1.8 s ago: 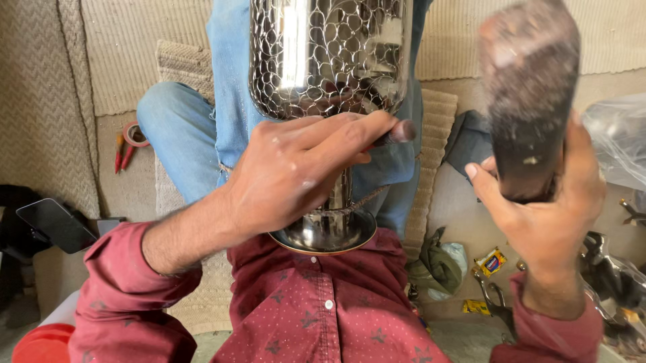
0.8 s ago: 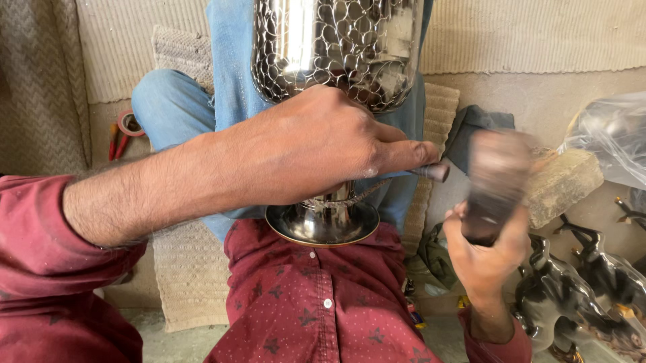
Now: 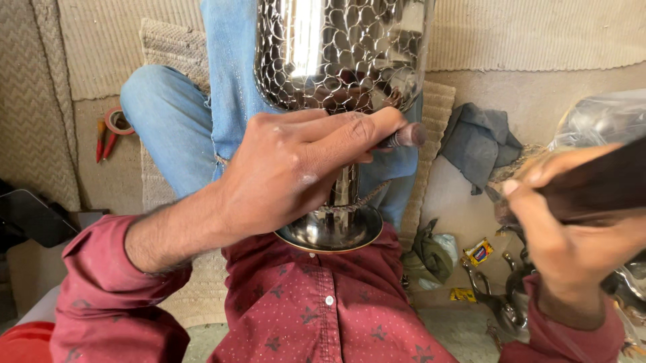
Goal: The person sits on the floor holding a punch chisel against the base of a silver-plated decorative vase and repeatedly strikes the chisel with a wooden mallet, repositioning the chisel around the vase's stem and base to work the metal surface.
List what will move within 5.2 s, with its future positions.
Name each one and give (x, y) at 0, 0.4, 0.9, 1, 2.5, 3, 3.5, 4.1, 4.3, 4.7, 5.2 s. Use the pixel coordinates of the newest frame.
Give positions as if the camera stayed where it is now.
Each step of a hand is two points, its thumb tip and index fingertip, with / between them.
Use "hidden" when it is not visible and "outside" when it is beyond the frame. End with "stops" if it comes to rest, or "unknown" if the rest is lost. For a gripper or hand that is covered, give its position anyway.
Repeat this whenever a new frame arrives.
dark wooden mallet: (591, 189) (463, 100) (602, 165) (504, 122) (447, 105) (363, 166) (570, 209) (574, 166) (585, 175) (598, 204) (470, 105)
punch chisel with red grip: (392, 140) (357, 131) (372, 136) (394, 137) (338, 130) (278, 178) (280, 179) (358, 133) (360, 136) (380, 135) (361, 133)
left hand: (341, 156)/(399, 114) (349, 146)/(366, 100) (343, 151)/(383, 107) (342, 158)/(400, 112) (333, 145)/(340, 96) (271, 189)/(275, 161) (275, 181)/(282, 161) (353, 150)/(365, 91) (350, 152)/(373, 95) (345, 159)/(395, 97) (339, 151)/(372, 93)
right hand: (512, 180)/(595, 144) (515, 161)/(546, 74) (544, 161)/(549, 141) (510, 171)/(546, 128) (516, 154)/(535, 63) (387, 204)/(389, 165) (428, 198)/(481, 167) (463, 193)/(524, 155) (486, 193)/(570, 141) (548, 203)/(598, 168) (501, 156)/(541, 66)

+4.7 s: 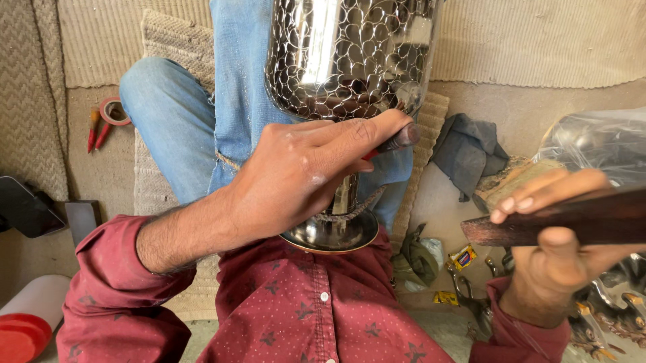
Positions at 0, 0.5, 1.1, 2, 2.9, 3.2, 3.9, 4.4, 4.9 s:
dark wooden mallet: (575, 220) (466, 123) (490, 128) (477, 136) (424, 113) (523, 106) (559, 111) (416, 91) (587, 157)
punch chisel with red grip: (384, 146) (367, 145) (365, 156) (365, 167) (337, 150) (350, 160) (337, 164) (320, 159) (334, 166)
left hand: (347, 166)/(400, 114) (344, 159)/(381, 110) (340, 171)/(381, 127) (336, 171)/(372, 133) (339, 162)/(341, 114) (341, 173)/(363, 128) (334, 176)/(347, 138) (325, 171)/(320, 135) (338, 178)/(339, 139)
right hand: (531, 217)/(577, 188) (492, 171)/(533, 93) (496, 185)/(529, 127) (495, 195)/(523, 128) (482, 156)/(483, 84) (491, 185)/(520, 127) (486, 179)/(531, 123) (487, 164)/(459, 78) (522, 171)/(546, 162)

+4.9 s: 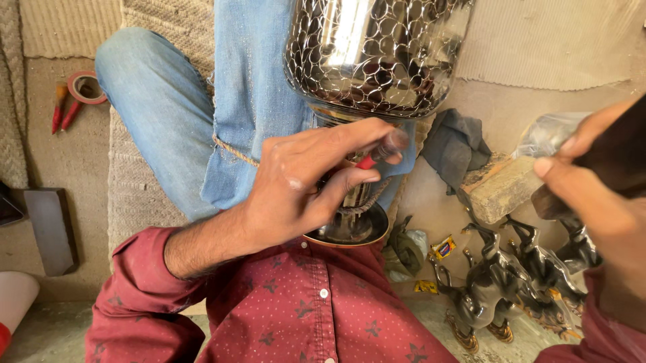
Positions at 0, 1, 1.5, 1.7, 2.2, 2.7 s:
dark wooden mallet: (611, 156) (475, 281) (426, 214) (539, 221) (558, 231) (585, 286)
punch chisel with red grip: (372, 157) (391, 236) (375, 163) (381, 167) (395, 197) (395, 207)
left hand: (372, 171)/(385, 128) (354, 222)/(429, 243) (366, 182)/(406, 145) (379, 189)/(406, 141) (384, 217)/(441, 179) (376, 225)/(440, 190)
right hand: (542, 168)/(568, 159) (470, 246)/(504, 255) (415, 231)/(430, 206) (487, 250)/(507, 215) (458, 243)/(509, 211) (514, 248)/outside

